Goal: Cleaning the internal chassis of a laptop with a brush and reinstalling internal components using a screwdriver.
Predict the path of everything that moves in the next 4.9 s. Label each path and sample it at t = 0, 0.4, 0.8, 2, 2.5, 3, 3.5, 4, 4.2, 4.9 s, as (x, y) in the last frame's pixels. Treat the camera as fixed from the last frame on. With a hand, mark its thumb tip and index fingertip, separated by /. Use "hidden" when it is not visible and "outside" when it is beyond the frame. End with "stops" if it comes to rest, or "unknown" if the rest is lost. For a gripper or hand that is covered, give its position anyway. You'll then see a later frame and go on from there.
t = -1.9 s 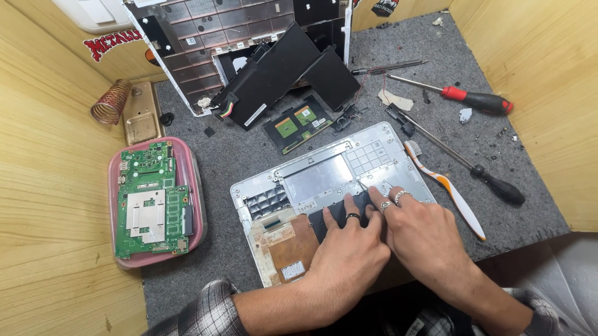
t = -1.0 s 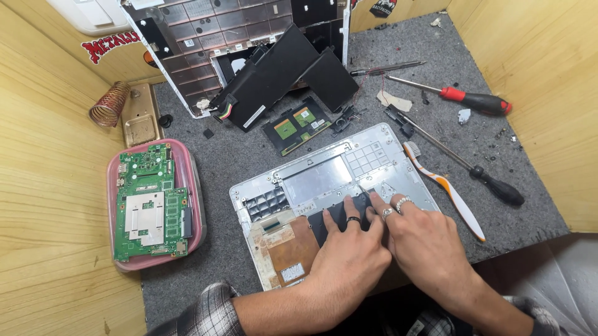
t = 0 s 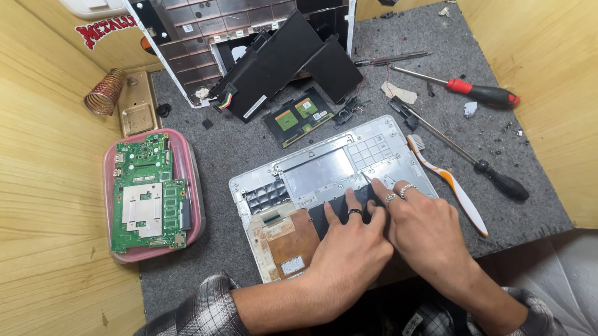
small teal-handled screwdriver: (369, 180) (371, 183) (370, 188) (391, 161) (394, 161) (395, 161) (394, 162) (397, 162) (395, 163) (385, 164)
right hand: (376, 207)/(378, 185) (381, 216)/(379, 186) (388, 218)/(375, 191) (398, 173)/(380, 170) (403, 175)/(375, 171) (405, 171)/(376, 170) (404, 173)/(370, 171) (402, 170)/(378, 168) stops

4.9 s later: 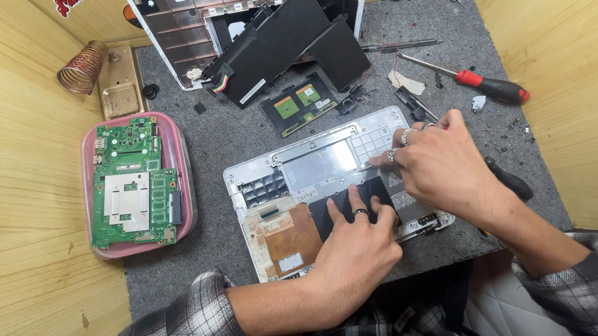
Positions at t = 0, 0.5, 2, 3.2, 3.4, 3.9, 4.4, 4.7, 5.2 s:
small teal-handled screwdriver: (389, 158) (390, 160) (481, 221) (395, 161) stops
right hand: (405, 161)/(378, 163) (404, 160)/(368, 165) (476, 225)/(461, 214) (396, 158)/(385, 161) stops

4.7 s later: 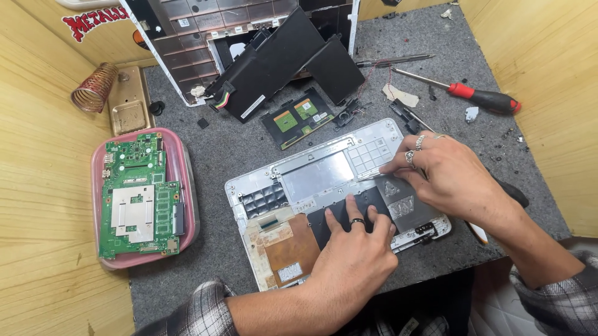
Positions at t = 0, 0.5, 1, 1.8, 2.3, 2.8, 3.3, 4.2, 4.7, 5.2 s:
small teal-handled screwdriver: (392, 171) (390, 169) (387, 169) (410, 187) (372, 196) (372, 197) (372, 199) (376, 202) (374, 195) (371, 188)
left hand: (373, 247)/(380, 223) (373, 248)/(383, 225) (374, 246)/(379, 222) (375, 244)/(380, 220) (379, 247)/(382, 215) (378, 247)/(381, 212) (377, 247)/(383, 212) (377, 248)/(382, 216) (376, 245)/(382, 213) (377, 247)/(383, 211)
right hand: (395, 171)/(384, 173) (395, 168)/(384, 174) (387, 173)/(381, 176) (410, 194)/(384, 185) (388, 214)/(376, 195) (389, 218)/(376, 199) (390, 220)/(377, 202) (393, 223)/(377, 206) (386, 219)/(379, 200) (382, 208)/(376, 191)

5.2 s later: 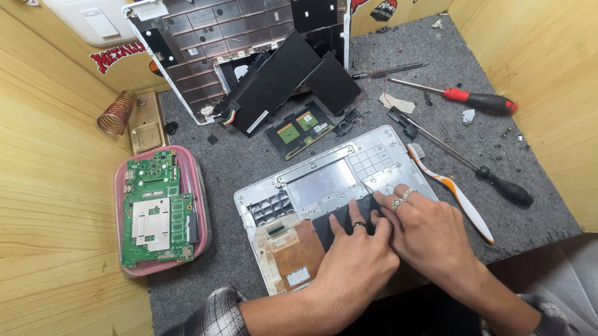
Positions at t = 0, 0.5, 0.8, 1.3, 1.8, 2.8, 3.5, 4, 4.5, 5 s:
small teal-handled screwdriver: (372, 192) (514, 248) (446, 285) (501, 255) (430, 206) (423, 188) (424, 197) (421, 193) (417, 184) (421, 193)
left hand: (381, 250)/(385, 214) (375, 251)/(395, 225) (439, 279)/(438, 263) (442, 329)/(410, 306) (407, 256)/(420, 233) (393, 257)/(419, 235) stops
right hand: (383, 211)/(377, 195) (506, 248)/(510, 230) (451, 294)/(437, 281) (483, 254)/(477, 237) (442, 221)/(431, 200) (435, 207)/(423, 191) (437, 218)/(426, 197) (433, 216)/(423, 195) (427, 206)/(418, 185) (433, 216)/(424, 196)

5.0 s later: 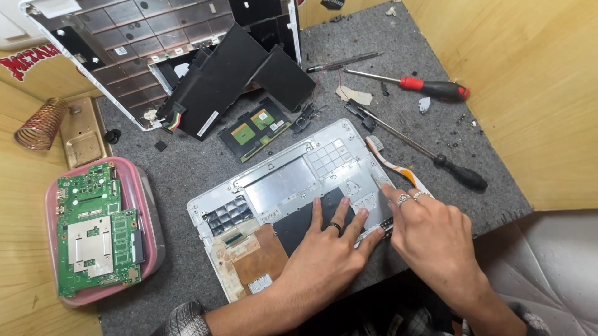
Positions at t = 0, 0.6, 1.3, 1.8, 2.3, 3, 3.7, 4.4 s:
small teal-handled screwdriver: (381, 187) (385, 190) (387, 183) (425, 252) (447, 306) (492, 285) (389, 220) (384, 217)
left hand: (359, 253)/(379, 228) (358, 253)/(379, 227) (356, 254)/(380, 227) (386, 241)/(375, 228) (409, 278)/(400, 280) outside/(382, 329) (369, 258)/(380, 242) (369, 257)/(381, 238)
right hand: (394, 210)/(385, 189) (395, 210)/(387, 189) (398, 206)/(390, 186) (412, 257)/(402, 236) (437, 313)/(421, 293) (483, 285)/(473, 266) (387, 221)/(368, 200) (384, 222)/(370, 200)

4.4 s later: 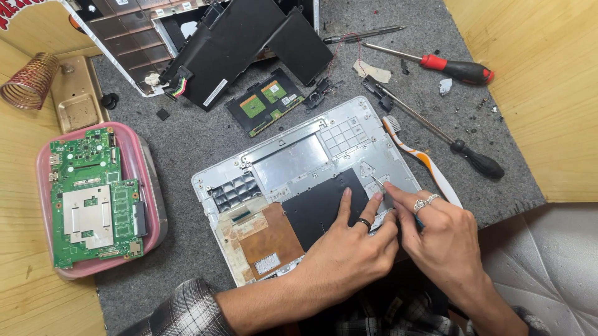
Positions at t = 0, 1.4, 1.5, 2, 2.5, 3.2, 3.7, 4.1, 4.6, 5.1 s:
small teal-handled screwdriver: (400, 203) (408, 188) (400, 185) (400, 182) (399, 187) (394, 184) (393, 185) (384, 183) (380, 175) (380, 175)
left hand: (383, 243)/(396, 224) (382, 246)/(389, 234) (384, 246)/(393, 234) (385, 245)/(390, 237) (383, 243)/(388, 238) (382, 243)/(387, 239) (383, 242)/(389, 235) (380, 244)/(394, 233) (380, 243)/(392, 234) (379, 244)/(389, 237)
right hand: (400, 207)/(386, 184) (401, 187)/(388, 170) (393, 185)/(380, 168) (395, 180)/(383, 161) (392, 186)/(379, 167) (390, 186)/(378, 165) (387, 187)/(372, 167) (383, 187)/(370, 169) (380, 179)/(370, 161) (382, 180)/(371, 162)

